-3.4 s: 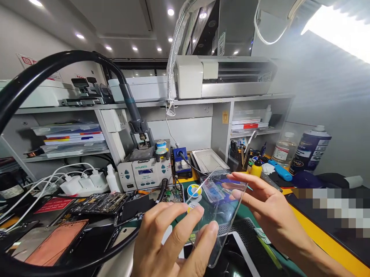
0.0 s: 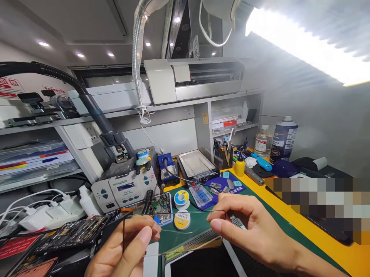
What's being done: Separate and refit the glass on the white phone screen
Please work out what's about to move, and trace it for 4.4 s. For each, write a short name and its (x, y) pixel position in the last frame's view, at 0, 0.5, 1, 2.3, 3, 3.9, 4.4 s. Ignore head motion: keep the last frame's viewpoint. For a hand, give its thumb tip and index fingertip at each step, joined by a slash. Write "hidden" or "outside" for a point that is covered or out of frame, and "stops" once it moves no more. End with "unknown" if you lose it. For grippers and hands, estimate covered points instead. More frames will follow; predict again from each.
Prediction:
clear glass screen panel: (173, 227) (174, 226) (175, 224) (172, 209) (177, 203) (198, 217) (215, 275)
right hand: (212, 222)/(216, 232) (210, 219)/(216, 229) (208, 222)/(215, 229) (207, 211)/(203, 207) (212, 208)/(208, 201) (214, 200)/(211, 199) (229, 240)/(231, 247)

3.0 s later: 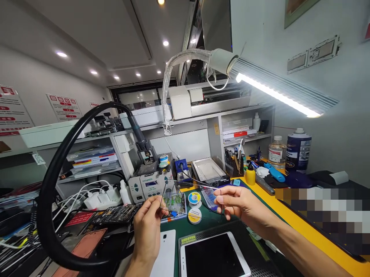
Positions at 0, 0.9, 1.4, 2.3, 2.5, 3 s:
clear glass screen panel: (191, 196) (207, 209) (219, 254) (214, 259) stops
left hand: (162, 196)/(162, 201) (150, 196)/(150, 200) outside/(186, 239) outside/(186, 234) outside/(181, 237) outside/(182, 240)
right hand: (216, 199)/(214, 196) (220, 196)/(218, 196) (230, 227)/(232, 234) outside/(231, 221) (255, 275)/(231, 222) (253, 272)/(231, 224)

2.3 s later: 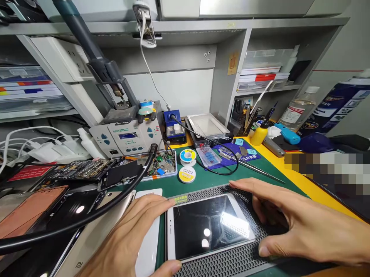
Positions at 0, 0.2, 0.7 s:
right hand: (264, 247)/(235, 185) (259, 242)/(234, 185) (256, 238)/(234, 187)

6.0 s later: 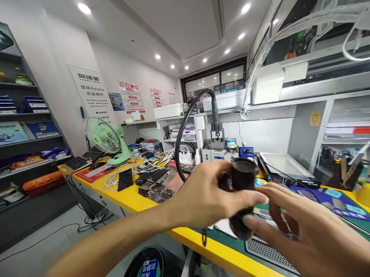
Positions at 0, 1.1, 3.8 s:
black UV flashlight: (243, 197) (301, 185) (332, 182)
left hand: (264, 199)/(249, 191) (326, 173)/(307, 175) (237, 198)/(233, 210)

